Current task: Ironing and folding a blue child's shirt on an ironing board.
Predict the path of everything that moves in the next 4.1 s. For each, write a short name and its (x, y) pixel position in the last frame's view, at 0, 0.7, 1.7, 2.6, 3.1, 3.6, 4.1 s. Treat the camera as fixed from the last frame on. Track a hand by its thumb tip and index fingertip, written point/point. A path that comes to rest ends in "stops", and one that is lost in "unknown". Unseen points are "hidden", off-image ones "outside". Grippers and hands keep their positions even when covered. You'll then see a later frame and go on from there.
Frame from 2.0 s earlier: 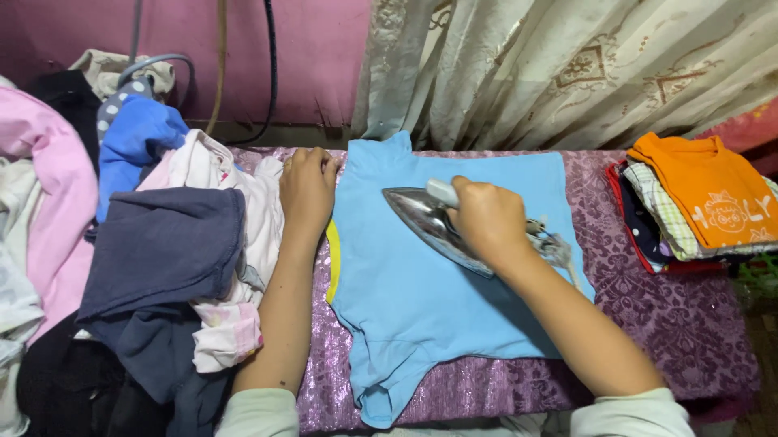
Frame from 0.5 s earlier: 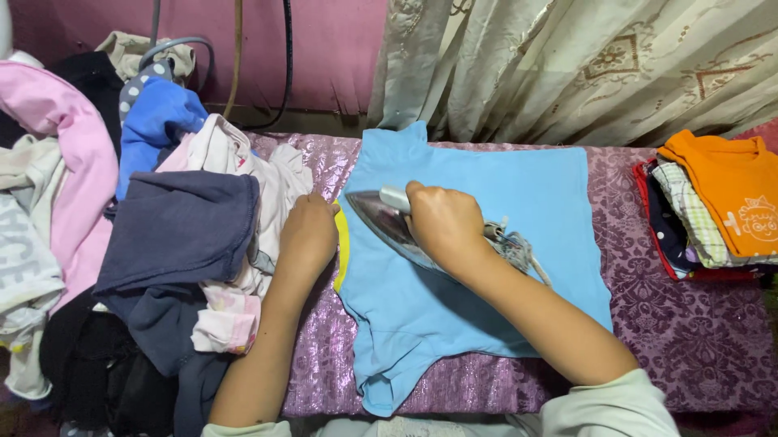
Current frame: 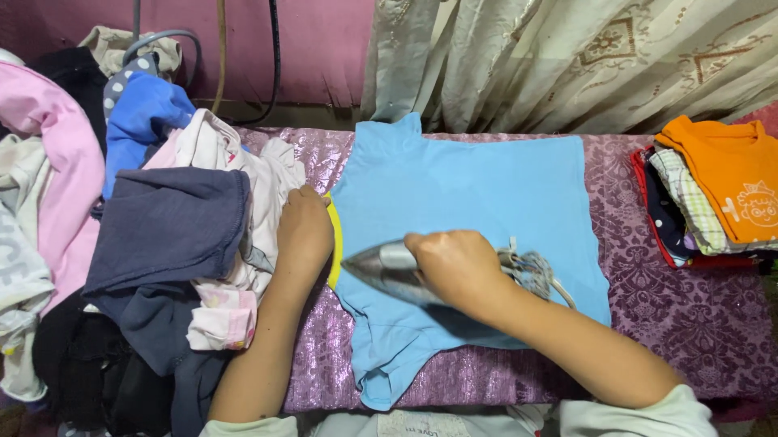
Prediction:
metal clothes iron with grey handle: (419, 272) (492, 259) (541, 299) (501, 248) (501, 248) (494, 245) (514, 310)
left hand: (326, 198)/(312, 201) (337, 199)/(322, 185) (409, 386)/(433, 347) (385, 384)/(399, 361) (396, 375)/(401, 359) (419, 390)/(387, 366) (415, 392)/(383, 366)
right hand: (418, 258)/(422, 250) (496, 252)/(492, 237) (550, 303)/(554, 286) (569, 325)/(581, 314) (577, 376)/(577, 362) (521, 249)/(546, 212) (535, 323)/(550, 300)

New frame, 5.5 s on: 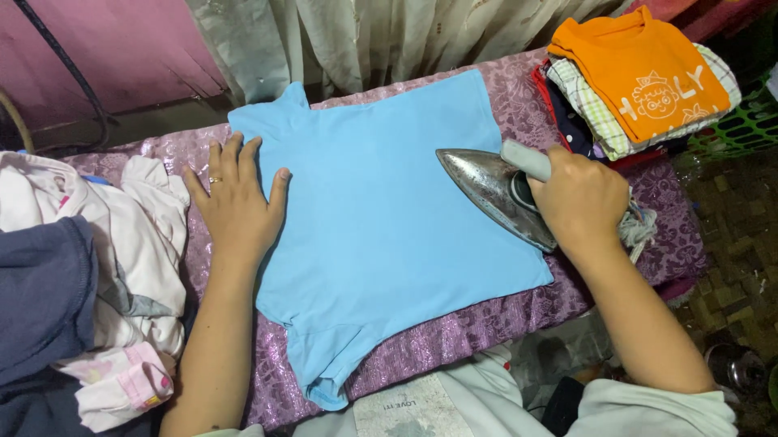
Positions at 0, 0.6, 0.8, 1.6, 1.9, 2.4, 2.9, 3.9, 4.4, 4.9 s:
metal clothes iron with grey handle: (511, 192) (420, 207) (445, 141) (482, 116) (484, 139) (488, 150) (514, 236) (413, 141) (336, 223) (349, 257)
left hand: (287, 173)/(254, 141) (285, 175)/(252, 143) (284, 176)/(253, 144) (285, 178)/(252, 145) (283, 178)/(250, 145) (282, 178)/(250, 144) (280, 175)/(247, 142) (234, 164)/(204, 138) (238, 163)/(215, 145) (237, 162)/(216, 145)
right hand: (530, 162)/(553, 172) (424, 176)/(441, 182) (460, 110)/(473, 112) (495, 88)/(521, 89) (486, 95)/(522, 108) (497, 111)/(534, 120) (523, 218)/(562, 219) (422, 123)/(434, 105) (348, 211)/(355, 193) (370, 240)/(367, 230)

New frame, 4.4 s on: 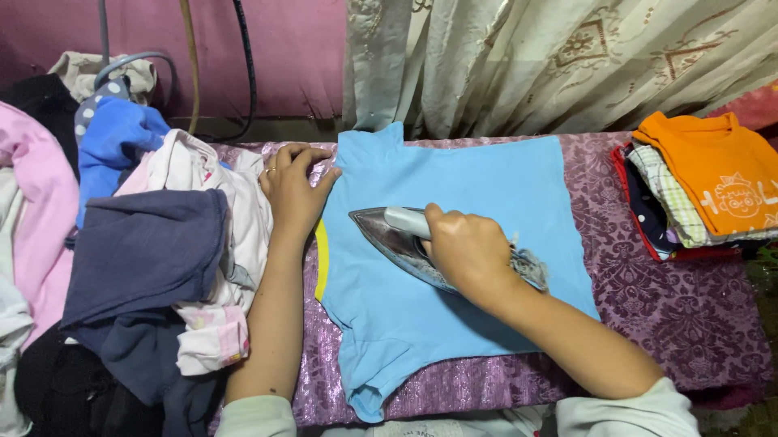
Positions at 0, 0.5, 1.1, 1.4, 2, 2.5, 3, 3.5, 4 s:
metal clothes iron with grey handle: (416, 245) (421, 278) (547, 190) (527, 272) (706, 315) (739, 309) (720, 311) stops
light blue child's shirt with yellow collar: (444, 255) (444, 255) (444, 255) (444, 255) (444, 255) (444, 255) (448, 251) (451, 212) (445, 222)
left hand: (340, 175)/(326, 157) (340, 174)/(327, 156) (340, 173)/(328, 155) (339, 172)/(327, 155) (336, 169)/(326, 153) (393, 344)/(401, 324) (350, 396)/(378, 364) (334, 213)/(332, 196) (359, 273)/(349, 216)
right hand: (429, 237)/(440, 223) (442, 267)/(442, 258) (572, 171)/(588, 164) (543, 269)/(555, 249) (744, 314)/(746, 324) outside (550, 357)/(570, 340) (589, 237)/(599, 221) (573, 235)/(583, 222)

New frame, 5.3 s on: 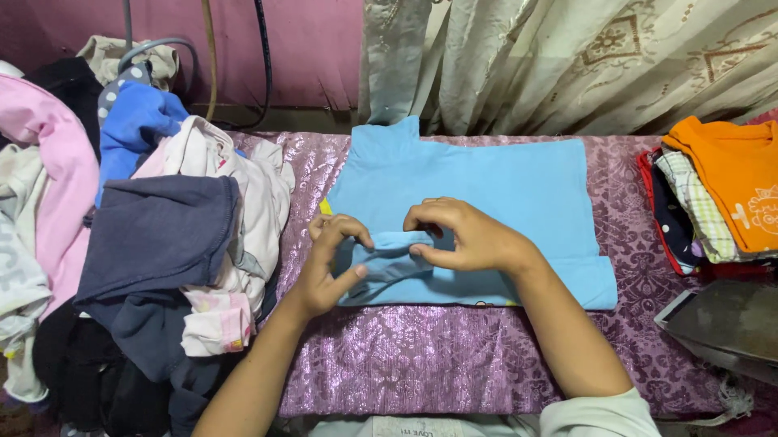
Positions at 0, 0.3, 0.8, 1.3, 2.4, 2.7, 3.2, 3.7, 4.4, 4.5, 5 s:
left hand: (366, 272)/(364, 244) (371, 268)/(385, 252) (401, 290)/(373, 222) (396, 307)/(380, 230) (393, 301)/(364, 228) (371, 309)/(350, 256) (356, 288)/(344, 275) (353, 282)/(351, 270) (340, 289)/(332, 276) (337, 289)/(328, 272) (344, 304)/(340, 287)
right hand: (416, 257)/(413, 239) (417, 262)/(420, 239) (400, 244)/(410, 241) (411, 211)/(417, 213) (396, 235)/(394, 221) (395, 227)/(377, 205) (403, 223)/(391, 197) (419, 227)/(404, 200) (432, 244)/(418, 203) (418, 229)/(407, 191) (555, 262)/(556, 239)

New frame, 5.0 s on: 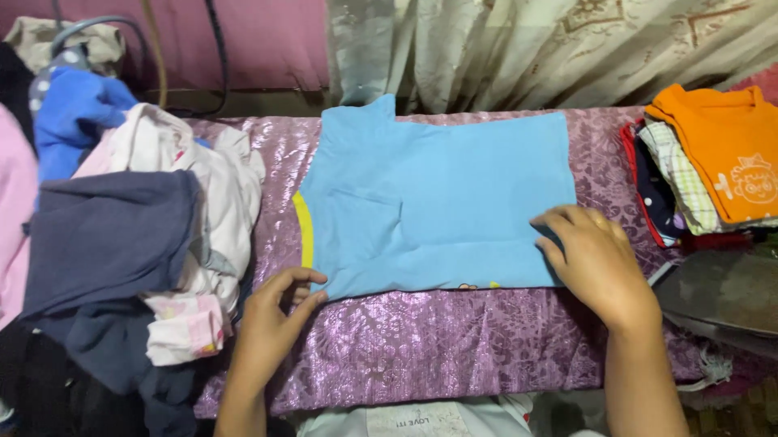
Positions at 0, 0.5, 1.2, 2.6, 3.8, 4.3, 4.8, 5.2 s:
metal clothes iron with grey handle: (720, 299) (720, 299) (720, 299) (720, 299) (720, 299) (557, 275) (495, 262) (486, 257)
left hand: (323, 295)/(318, 278) (350, 252)/(330, 208) (340, 248)/(332, 199) (431, 267)/(443, 233) (436, 298)/(460, 254) (374, 220)/(372, 196) (365, 207)/(341, 189) (357, 194)/(334, 187)
right hand: (535, 240)/(536, 218) (562, 250)/(570, 242) (571, 231)/(581, 227) (578, 220)/(594, 223) outside (584, 276)/(607, 267) (497, 247)/(515, 250) (487, 247)/(507, 249)

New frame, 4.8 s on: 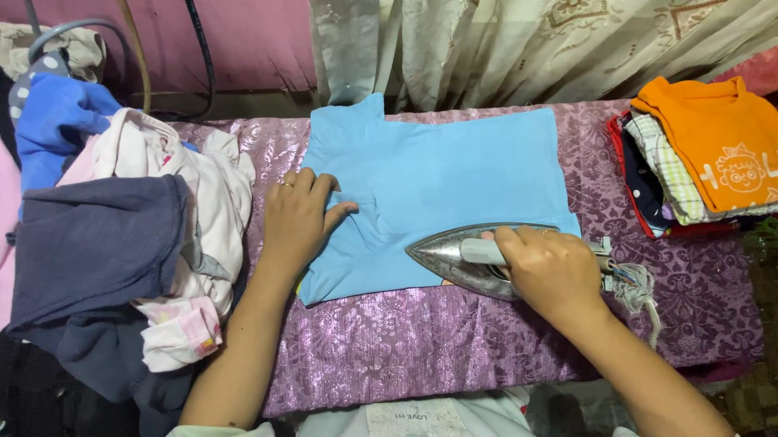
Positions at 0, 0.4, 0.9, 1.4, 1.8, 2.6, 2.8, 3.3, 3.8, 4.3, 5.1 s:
metal clothes iron with grey handle: (489, 260) (479, 255) (490, 259) (507, 272) (542, 261) (378, 279) (377, 280) (434, 267) (515, 252) (559, 251) (455, 248)
left hand: (357, 207)/(332, 190) (348, 195)/(325, 188) (347, 194)/(324, 192) (348, 195)/(325, 192) (349, 195)/(325, 191) (342, 181)/(324, 165) (340, 181)/(322, 166) (340, 181)/(324, 166) (330, 178)/(321, 169) (330, 178)/(320, 168) (336, 271)/(310, 253)
right hand: (490, 244)/(509, 247) (481, 244)/(500, 246) (499, 257)/(507, 245) (516, 266)/(524, 257) (557, 256)/(570, 249) (393, 266)/(402, 266) (400, 269)/(401, 267) (448, 250)/(461, 251) (529, 238)/(551, 242) (572, 236)/(592, 239) (475, 235)/(485, 225)

